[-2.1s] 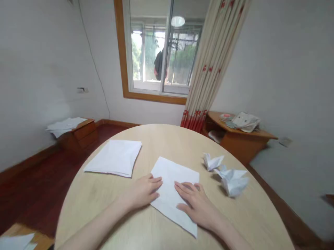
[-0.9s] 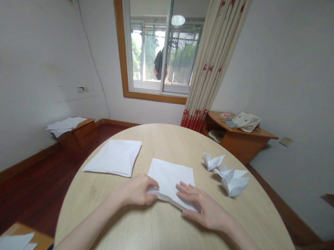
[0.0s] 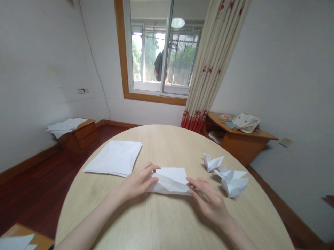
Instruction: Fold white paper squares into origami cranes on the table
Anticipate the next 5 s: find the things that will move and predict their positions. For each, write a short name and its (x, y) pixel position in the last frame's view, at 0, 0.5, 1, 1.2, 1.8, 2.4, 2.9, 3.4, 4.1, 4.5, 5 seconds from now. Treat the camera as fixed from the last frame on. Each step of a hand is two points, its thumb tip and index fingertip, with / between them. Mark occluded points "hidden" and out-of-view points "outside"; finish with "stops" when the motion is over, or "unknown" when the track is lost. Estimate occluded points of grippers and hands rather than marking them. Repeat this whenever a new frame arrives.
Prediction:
left hand: (156, 177)/(161, 171) (156, 176)/(166, 168) (165, 189)/(167, 173) (165, 190)/(167, 176) (168, 195)/(170, 181) (157, 198)/(161, 176) (151, 198)/(156, 174) (152, 201)/(160, 169) (153, 185)/(165, 167) (156, 181)/(167, 168) (166, 189)/(168, 173)
right hand: (191, 190)/(185, 177) (184, 190)/(176, 175) (175, 194)/(168, 178) (173, 196)/(167, 181) (175, 193)/(170, 183) (184, 197)/(183, 176) (186, 199)/(185, 173) (186, 200)/(187, 171) (188, 186)/(188, 166) (190, 186)/(188, 171) (190, 187)/(185, 181)

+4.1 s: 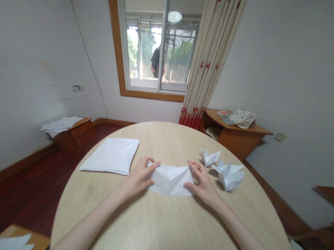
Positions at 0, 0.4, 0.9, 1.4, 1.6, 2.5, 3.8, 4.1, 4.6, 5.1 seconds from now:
white paper square: (170, 181) (172, 178) (173, 177) (174, 178) (175, 180) stops
left hand: (151, 181)/(162, 164) (154, 177)/(164, 164) (163, 185)/(166, 169) (166, 189)/(166, 180) (162, 185)/(164, 186) (160, 185)/(165, 183) (157, 187)/(168, 184) (161, 187)/(168, 192) (154, 188)/(169, 177) (144, 187)/(168, 177)
right hand: (186, 181)/(186, 161) (188, 181)/(186, 166) (188, 182)/(183, 177) (188, 184)/(182, 187) (188, 186)/(182, 188) (188, 188)/(187, 176) (189, 186)/(184, 175) (188, 184)/(184, 177) (188, 189)/(179, 179) (189, 183)/(185, 169)

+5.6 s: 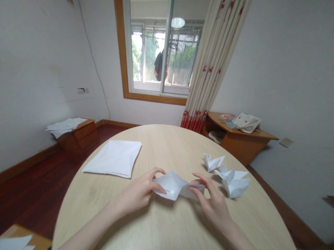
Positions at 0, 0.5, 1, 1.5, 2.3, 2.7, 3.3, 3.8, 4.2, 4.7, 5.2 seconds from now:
white paper square: (178, 186) (179, 188) (178, 188) (181, 189) (178, 189) (178, 190) (179, 185) (176, 187) (171, 197) (166, 200) (166, 196)
left hand: (149, 190)/(168, 196) (154, 185)/(172, 183) (161, 182)/(164, 163) (165, 183)/(172, 177) (168, 187)/(173, 175) (169, 187)/(166, 165) (172, 189)/(169, 186) (167, 179)/(166, 183) (166, 181)/(162, 178) (157, 180)/(162, 176) (158, 191)/(166, 191)
right hand: (194, 185)/(193, 175) (192, 187)/(190, 178) (193, 187)/(189, 170) (191, 186)/(189, 175) (188, 193)/(182, 176) (188, 190)/(184, 176) (189, 186)/(192, 168) (182, 194)/(183, 175) (182, 195)/(183, 173) (170, 209)/(162, 193) (168, 202)/(167, 184)

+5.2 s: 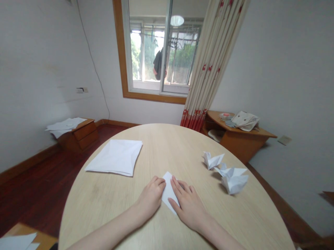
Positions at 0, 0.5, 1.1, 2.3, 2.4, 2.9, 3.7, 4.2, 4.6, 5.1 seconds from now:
white paper square: (168, 193) (168, 187) (168, 187) (170, 190) (170, 190) (170, 189) (171, 187) stops
left hand: (159, 188)/(167, 188) (157, 188)/(167, 179) (160, 188)/(167, 180) (167, 203)/(167, 172) (167, 203)/(166, 172) (167, 202)/(163, 171) (168, 205)/(165, 178) (168, 207)/(165, 176) (170, 208)/(172, 180) (170, 209)/(168, 180)
right hand: (169, 199)/(169, 181) (172, 192)/(169, 177) (168, 208)/(168, 183) (175, 196)/(168, 187) (178, 195)/(169, 187) (185, 184)/(181, 180) (186, 181)/(177, 174) (183, 182)/(175, 175) (177, 189)/(169, 181) (177, 189)/(172, 183)

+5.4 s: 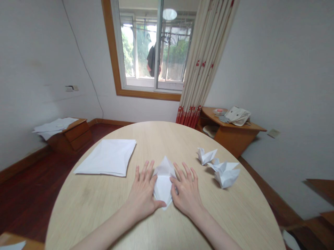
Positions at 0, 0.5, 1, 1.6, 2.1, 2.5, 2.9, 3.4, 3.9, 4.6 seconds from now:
left hand: (166, 205)/(159, 177) (166, 204)/(157, 179) (165, 204)/(158, 178) (158, 208)/(159, 180) (157, 202)/(160, 188) (153, 195)/(156, 192) (157, 190)/(156, 193) (161, 194)/(157, 193) (157, 191)/(154, 189) (150, 186)/(152, 187)
right hand: (174, 184)/(169, 180) (175, 185)/(171, 181) (176, 183)/(171, 179) (184, 186)/(171, 177) (181, 186)/(176, 187) (179, 186)/(178, 188) (178, 188)/(178, 190) (176, 187)/(175, 188) (173, 187)/(173, 187) (175, 187)/(172, 189)

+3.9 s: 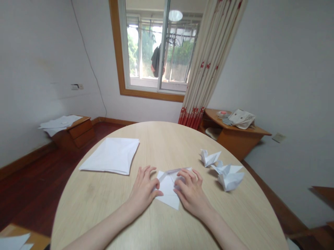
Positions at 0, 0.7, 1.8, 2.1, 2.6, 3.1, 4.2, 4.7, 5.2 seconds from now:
left hand: (160, 191)/(157, 188) (153, 186)/(155, 186) (164, 204)/(168, 195) (164, 199)/(166, 198) (164, 193)/(161, 199) (166, 194)/(162, 199) (165, 195)/(168, 181) (165, 195)/(167, 179) (165, 195)/(163, 178)
right hand: (176, 187)/(176, 187) (177, 187)/(175, 189) (179, 204)/(168, 193) (180, 200)/(170, 196) (174, 194)/(173, 198) (174, 195)/(173, 197) (171, 197)/(166, 181) (172, 197)/(168, 180) (172, 197)/(169, 181)

